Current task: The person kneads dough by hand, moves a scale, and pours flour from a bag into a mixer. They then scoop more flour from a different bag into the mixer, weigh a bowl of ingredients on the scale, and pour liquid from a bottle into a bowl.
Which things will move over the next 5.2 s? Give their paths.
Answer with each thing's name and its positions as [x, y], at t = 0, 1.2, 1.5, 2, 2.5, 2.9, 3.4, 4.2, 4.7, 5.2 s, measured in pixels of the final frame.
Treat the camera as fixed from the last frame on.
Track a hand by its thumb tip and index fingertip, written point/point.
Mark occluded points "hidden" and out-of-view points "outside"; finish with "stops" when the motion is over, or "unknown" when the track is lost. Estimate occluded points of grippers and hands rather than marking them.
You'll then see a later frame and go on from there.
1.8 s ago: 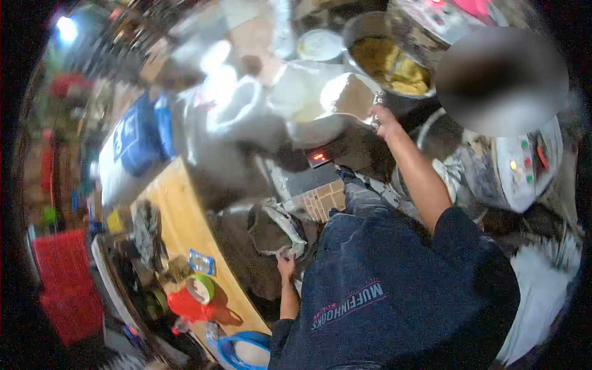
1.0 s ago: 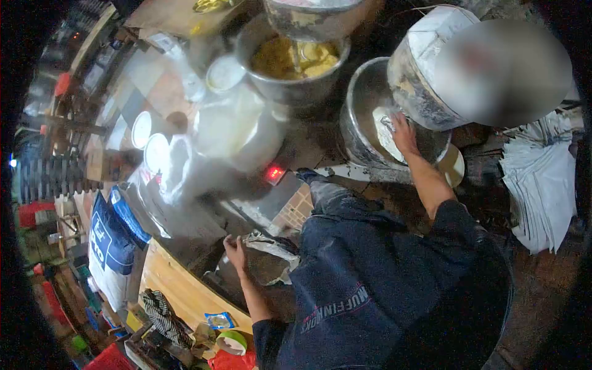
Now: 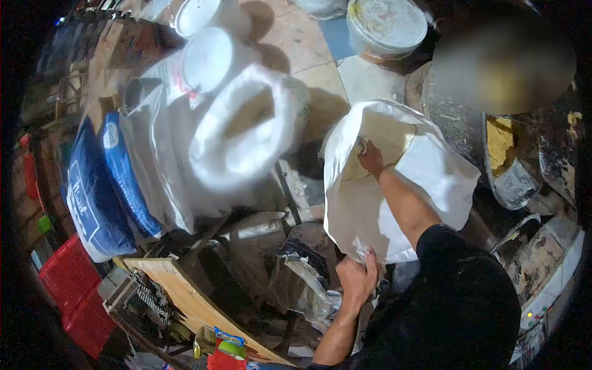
white flour scoop: [359, 157] [454, 262] [499, 288] [484, 288] [401, 208] [370, 146] [366, 156] [443, 241] [494, 288] [485, 291]
white flour sack: [393, 180] [382, 161] [382, 161] [382, 161] [382, 161] [395, 176] [396, 177] [382, 165] stops
left hand: [372, 247]/[368, 252] [322, 333]/[316, 329] [323, 324]/[318, 320] [309, 313]/[303, 310] [371, 300]/[354, 295] [373, 249]/[360, 251] [380, 250]/[372, 251] [328, 338]/[323, 334] [326, 322]/[320, 318] [315, 311]/[309, 307]
right hand: [361, 152]/[367, 141] [472, 272]/[469, 264] [497, 301]/[499, 294] [489, 289]/[500, 285] [416, 203]/[431, 180] [371, 144]/[380, 134] [368, 151]/[372, 141] [465, 246]/[459, 237] [494, 298]/[495, 289] [490, 293]/[501, 290]

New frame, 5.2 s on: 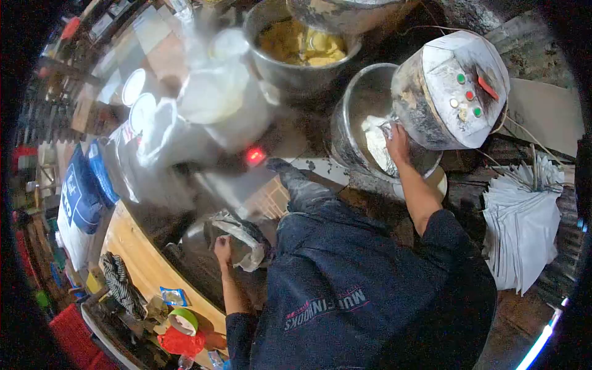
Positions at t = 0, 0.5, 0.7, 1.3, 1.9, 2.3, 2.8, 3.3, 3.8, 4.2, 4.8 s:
white flour scoop: [377, 133] [212, 83] [227, 103] [244, 123] [225, 96] [224, 85] [230, 71] [312, 72] [379, 130] [228, 78] [245, 114]
left hand: [229, 234]/[226, 235] [216, 175]/[213, 179] [217, 197]/[217, 204] [287, 273]/[292, 279] [264, 255]/[265, 260] [257, 264]/[257, 266] [256, 261]/[258, 265] [261, 263]/[261, 265] [217, 231]/[218, 234] [226, 233]/[228, 235] [273, 271]/[278, 274]
right hand: [386, 131]/[394, 119] [220, 75]/[224, 65] [224, 97]/[226, 89] [239, 121]/[247, 115] [228, 88]/[235, 84] [236, 77]/[237, 78] [245, 67]/[247, 67] [328, 79]/[328, 76] [388, 128]/[394, 116] [234, 72]/[239, 60] [248, 106]/[251, 106]

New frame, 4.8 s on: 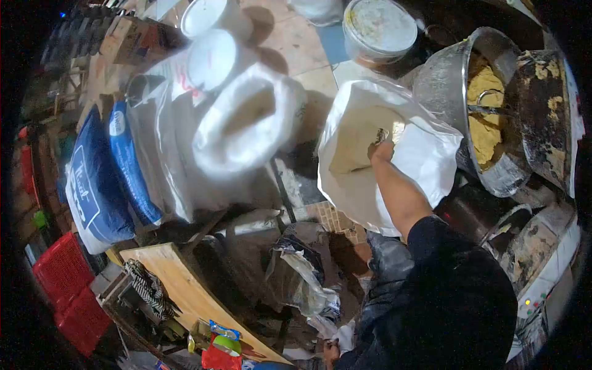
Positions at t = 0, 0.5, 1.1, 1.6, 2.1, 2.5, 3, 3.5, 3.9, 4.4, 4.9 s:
white flour scoop: [372, 143] [373, 139] [478, 300] [475, 298] [463, 301] [453, 292] [428, 192] [378, 139] [376, 139] [381, 145] [491, 295]
left hand: [334, 333]/[336, 335] [339, 329]/[341, 331] [323, 330]/[321, 329] [324, 324]/[322, 322] [328, 324]/[325, 321] [350, 338]/[350, 337] [349, 327]/[350, 327] [337, 318]/[340, 319] [336, 316]/[339, 317] [336, 324]/[337, 323] [333, 340]/[334, 338]
right hand: [381, 137]/[384, 137] [380, 138]/[385, 138] [489, 308]/[488, 292] [487, 296]/[498, 296] [474, 305]/[485, 296] [468, 304]/[478, 280] [448, 201]/[467, 177] [373, 138]/[389, 133] [377, 136]/[386, 134] [400, 149]/[401, 148] [498, 302]/[499, 291]

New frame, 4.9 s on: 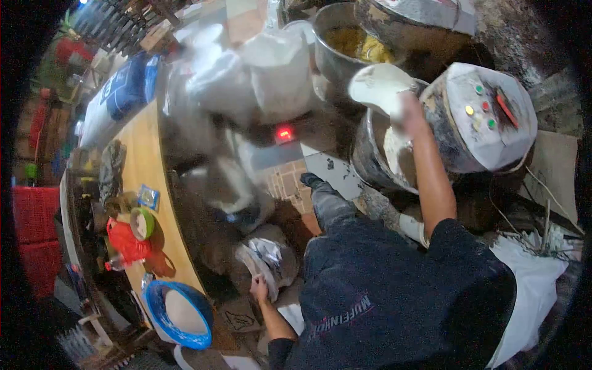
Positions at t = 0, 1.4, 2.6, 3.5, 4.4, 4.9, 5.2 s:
white flour scoop: [382, 89] [278, 367] hidden hidden hidden hidden hidden
white flour sack: [278, 74] [278, 74] [280, 65] [255, 83] [221, 141] [221, 132] [217, 138]
left hand: [260, 272]/[262, 273] [368, 312]/[372, 309] [248, 63]/[235, 63] [221, 95]/[222, 95] [197, 139]/[202, 136] [206, 120]/[205, 123] [260, 112]/[258, 113]
right hand: [396, 90]/[396, 91] [274, 351]/[273, 343] [303, 49]/[314, 44] [280, 47]/[275, 51] [214, 102]/[216, 100] [211, 136]/[210, 134] [278, 117]/[280, 116]

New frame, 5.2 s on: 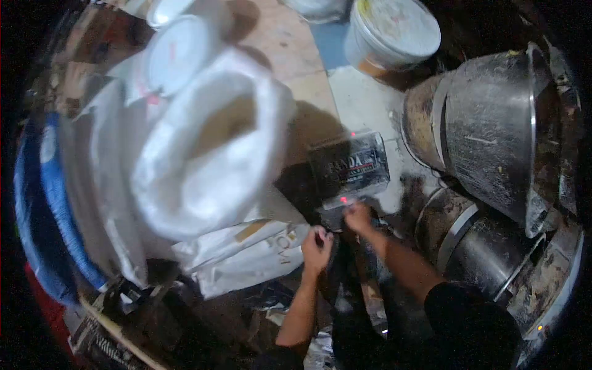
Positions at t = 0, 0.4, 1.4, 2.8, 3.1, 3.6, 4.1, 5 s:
Panda digital scale: [349, 168] [347, 167] outside outside stops
small green bowl: outside outside outside outside [345, 339] [322, 348] [505, 195] [533, 201]
left hand: [327, 232]/[322, 233] [325, 173]/[314, 174] outside outside outside outside [559, 241]/[559, 229] [496, 282]/[493, 275]
right hand: [345, 206]/[347, 200] [384, 143]/[380, 149] [537, 303]/[510, 291] unknown

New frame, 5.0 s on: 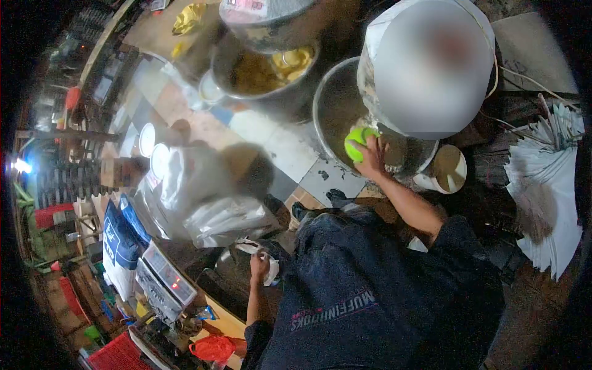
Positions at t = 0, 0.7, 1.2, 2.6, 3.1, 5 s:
small green bowl: [362, 143] [338, 137] [343, 148] [222, 281] [247, 324] hidden
left hand: [267, 252]/[263, 246] [317, 133]/[324, 124] [332, 137]/[330, 124] [215, 306]/[206, 302] [234, 339]/[237, 338] unknown
right hand: [359, 160]/[351, 141] [362, 153]/[369, 127] [347, 187]/[355, 173] [201, 302]/[193, 291] [212, 253]/[211, 249] unknown

